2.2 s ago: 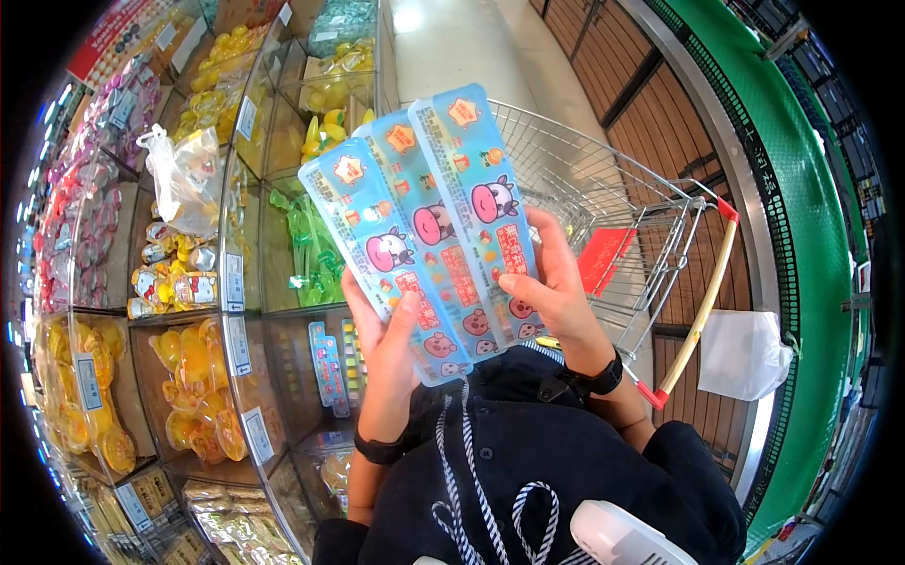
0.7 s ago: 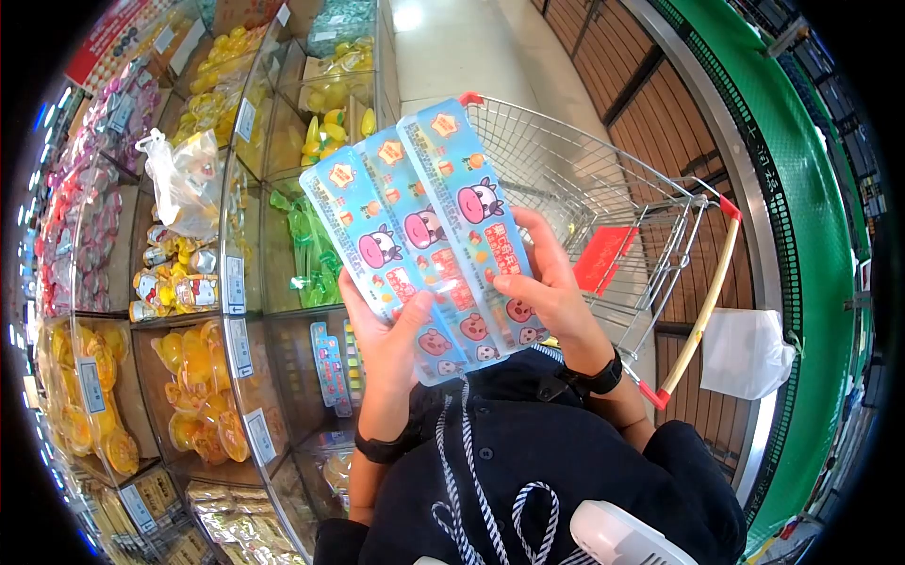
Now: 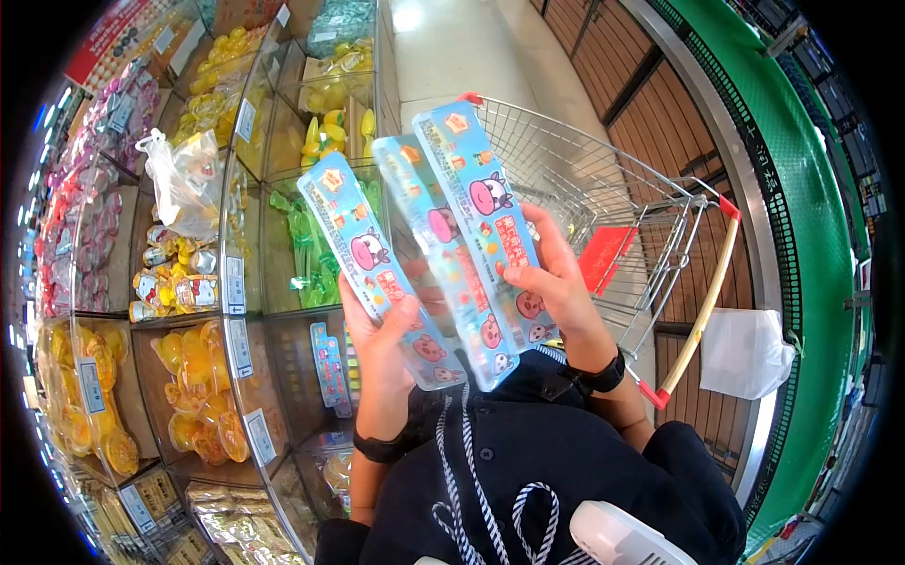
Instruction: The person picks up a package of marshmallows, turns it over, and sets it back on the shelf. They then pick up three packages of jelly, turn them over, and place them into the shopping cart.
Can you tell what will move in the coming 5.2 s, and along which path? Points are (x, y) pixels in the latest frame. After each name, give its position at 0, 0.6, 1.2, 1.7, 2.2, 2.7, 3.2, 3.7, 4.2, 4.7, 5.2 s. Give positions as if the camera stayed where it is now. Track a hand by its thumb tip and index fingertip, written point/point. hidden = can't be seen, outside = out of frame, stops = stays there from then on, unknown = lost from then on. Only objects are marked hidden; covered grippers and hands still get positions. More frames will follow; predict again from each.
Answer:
blue cartoon cow jelly pack: (376, 268) (394, 264) (405, 264) (413, 264) (422, 266) stops
pair of blue cartoon cow jelly packs: (471, 234) (479, 238) (480, 246) (485, 238) (490, 241) (489, 241) (489, 238) (490, 236) (491, 236) stops
left hand: (418, 300)/(372, 255) (404, 278)/(378, 248) (409, 278)/(391, 248) (407, 274)/(395, 247) (412, 273)/(403, 247) (410, 273)/(402, 249) (410, 272)/(404, 246) (411, 272)/(408, 245) (422, 272)/(410, 246) (426, 275)/(409, 247) (429, 279)/(409, 247)
right hand: (506, 268)/(505, 208) (485, 279)/(504, 205) (487, 290)/(502, 211) (489, 283)/(508, 206) (491, 279)/(510, 206) (491, 279)/(510, 205) (490, 276)/(513, 203) (491, 274)/(512, 201) (491, 272)/(512, 200) (490, 274)/(517, 201) (492, 275)/(520, 199)

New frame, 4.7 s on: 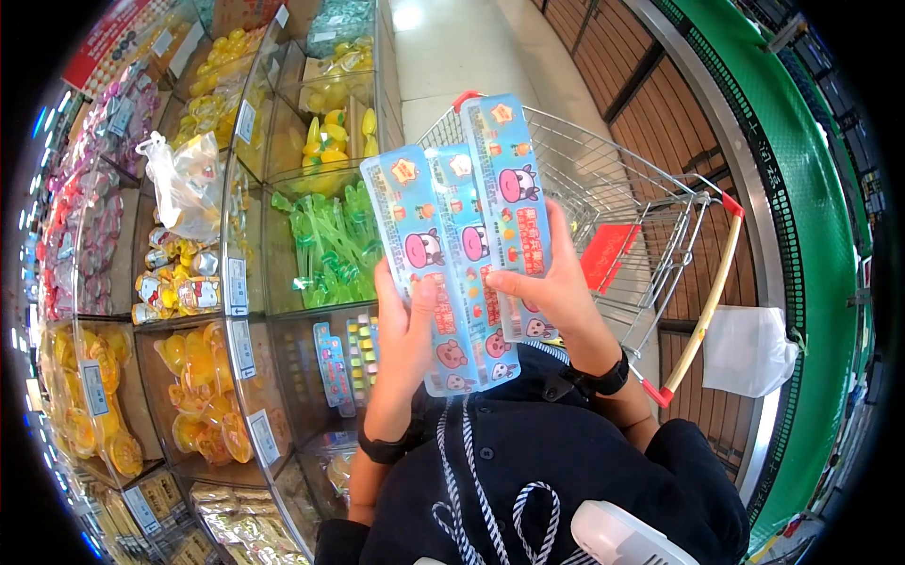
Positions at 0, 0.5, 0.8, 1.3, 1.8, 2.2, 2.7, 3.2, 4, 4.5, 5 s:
blue cartoon cow jelly pack: (421, 264) (423, 267) (421, 267) (419, 265) (419, 265) (417, 264) (421, 265) (416, 268) (411, 269) (401, 267) (403, 268)
pair of blue cartoon cow jelly packs: (495, 233) (498, 233) (499, 232) (498, 230) (496, 232) (512, 231) (514, 232) (513, 234) (508, 238) (487, 243) (493, 239)
left hand: (426, 276)/(410, 247) (430, 280)/(410, 247) (474, 297)/(408, 246) (461, 291)/(402, 245) (445, 285)/(405, 246) (437, 282)/(399, 246) (441, 283)/(404, 246) (429, 284)/(417, 254) (420, 284)/(407, 252) (420, 280)/(381, 252) (420, 282)/(384, 254)
right hand: (491, 274)/(518, 200) (493, 276)/(521, 198) (493, 276)/(523, 200) (492, 275)/(521, 200) (493, 273)/(519, 198) (506, 266)/(533, 195) (510, 266)/(536, 194) (510, 265)/(534, 195) (504, 275)/(528, 201) (488, 295)/(506, 211) (491, 289)/(514, 207)

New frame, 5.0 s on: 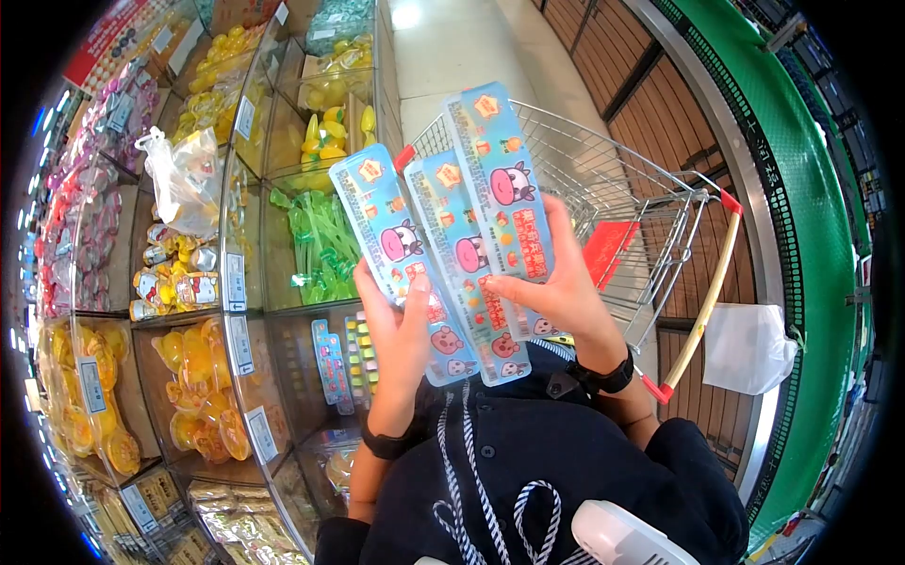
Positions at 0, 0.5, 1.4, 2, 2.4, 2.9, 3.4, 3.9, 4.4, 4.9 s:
blue cartoon cow jelly pack: (403, 260) (400, 261) (397, 260) (399, 259) (398, 261) (378, 259) (373, 257) (373, 258) (380, 258) (394, 257)
pair of blue cartoon cow jelly packs: (493, 230) (488, 236) (495, 235) (495, 235) (497, 237) (507, 269) (502, 275) (499, 275) (500, 274) (500, 263)
left hand: (420, 274)/(384, 246) (416, 274)/(379, 245) (413, 272)/(380, 248) (455, 283)/(382, 242) (435, 281)/(383, 245) (408, 276)/(356, 244) (409, 281)/(345, 250) (414, 285)/(347, 250) (408, 284)/(354, 247) (424, 283)/(369, 245)
right hand: (492, 280)/(515, 199) (487, 277)/(507, 202) (494, 272)/(514, 199) (494, 274)/(515, 201) (497, 281)/(516, 201) (533, 323)/(522, 237) (529, 328)/(516, 246) (527, 329)/(514, 246) (525, 326)/(513, 244) (523, 321)/(518, 231)

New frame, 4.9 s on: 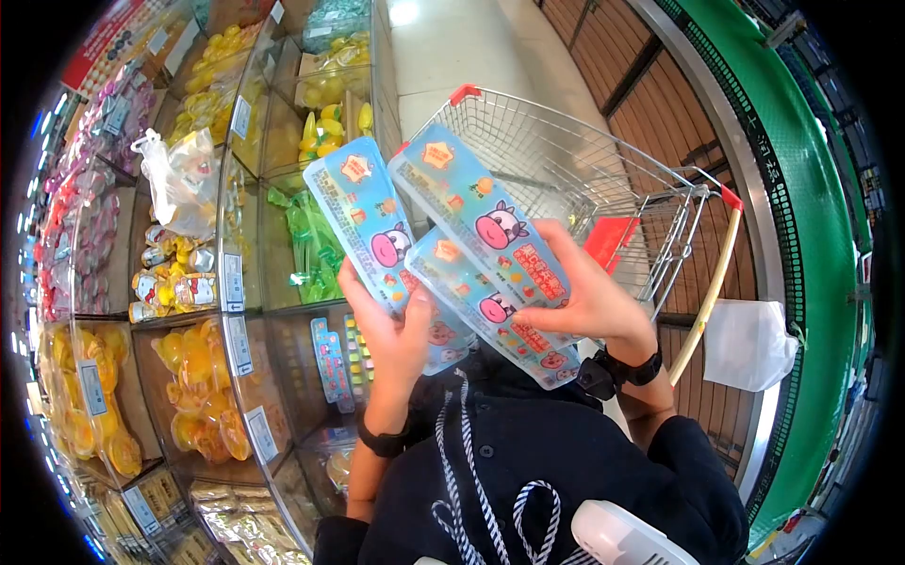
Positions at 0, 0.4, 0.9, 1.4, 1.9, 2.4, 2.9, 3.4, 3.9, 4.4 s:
blue cartoon cow jelly pack: (389, 257) (369, 257) (370, 255) (371, 257) (372, 256) (382, 256) (386, 253) (385, 255) (380, 257) (376, 258)
left hand: (419, 283)/(363, 245) (415, 275)/(344, 245) (410, 275)/(346, 244) (406, 280)/(340, 248) (404, 281)/(339, 249) (409, 281)/(352, 247) stops

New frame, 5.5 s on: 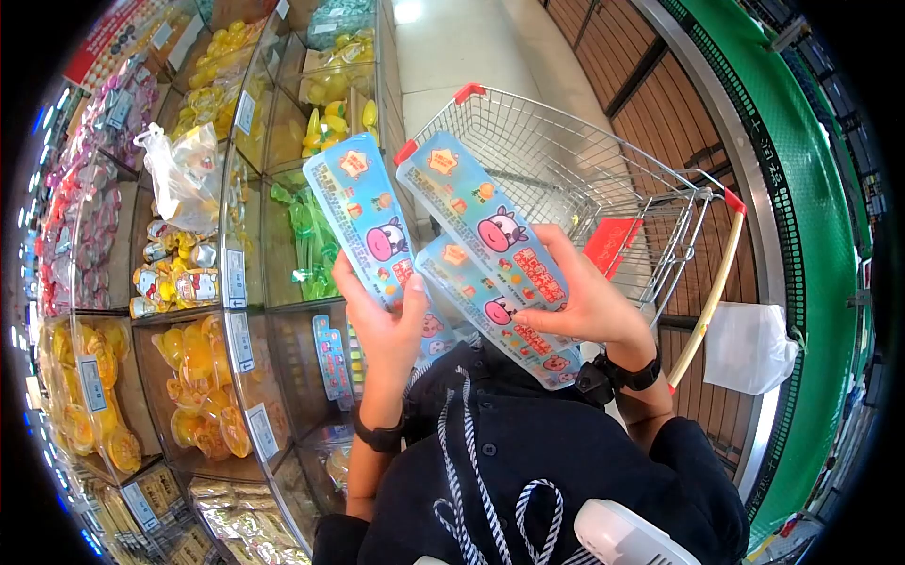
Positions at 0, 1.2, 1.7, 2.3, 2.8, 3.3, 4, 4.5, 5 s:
blue cartoon cow jelly pack: (387, 251) (400, 251) (404, 252) (406, 251) (406, 252) (389, 253) (391, 258) (385, 267) (373, 275)
left hand: (412, 276)/(358, 240) (425, 276)/(372, 240) (431, 280)/(379, 241) (429, 276)/(384, 238) (422, 272)/(391, 236) (403, 267)/(375, 234) (394, 265)/(391, 234) (380, 264)/(394, 240) (342, 273)/(390, 260)

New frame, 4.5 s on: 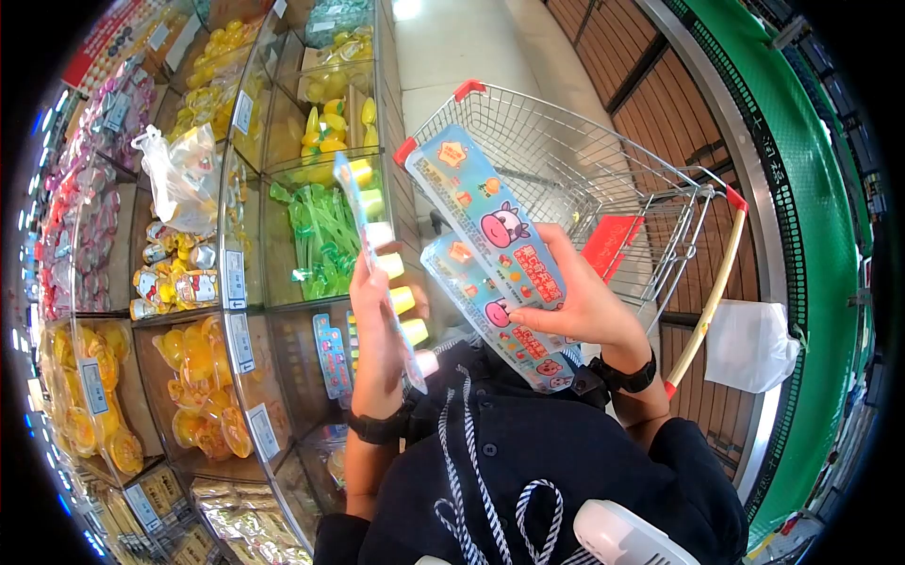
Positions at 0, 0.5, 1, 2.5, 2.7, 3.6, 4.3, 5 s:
blue cartoon cow jelly pack: (383, 268) (371, 277) (333, 291) (315, 301) (316, 300) (332, 294) (414, 276) (443, 275)
pair of blue cartoon cow jelly packs: (501, 266) (502, 263) (515, 250) (515, 246) (514, 244) (520, 242) (525, 236) (525, 226)
left hand: (378, 266)/(392, 241) (340, 275)/(389, 261) (298, 279)/(345, 266) (281, 288)/(338, 281) (285, 289)/(336, 283) (302, 286)/(346, 286) (423, 277)/(420, 254) (452, 271)/(453, 253)
right hand: (514, 315)/(514, 231) (516, 313)/(515, 229) (524, 294)/(530, 217) (521, 284)/(536, 218) (521, 285)/(536, 215) (524, 282)/(540, 214) (527, 274)/(547, 207) (519, 249)/(550, 192)

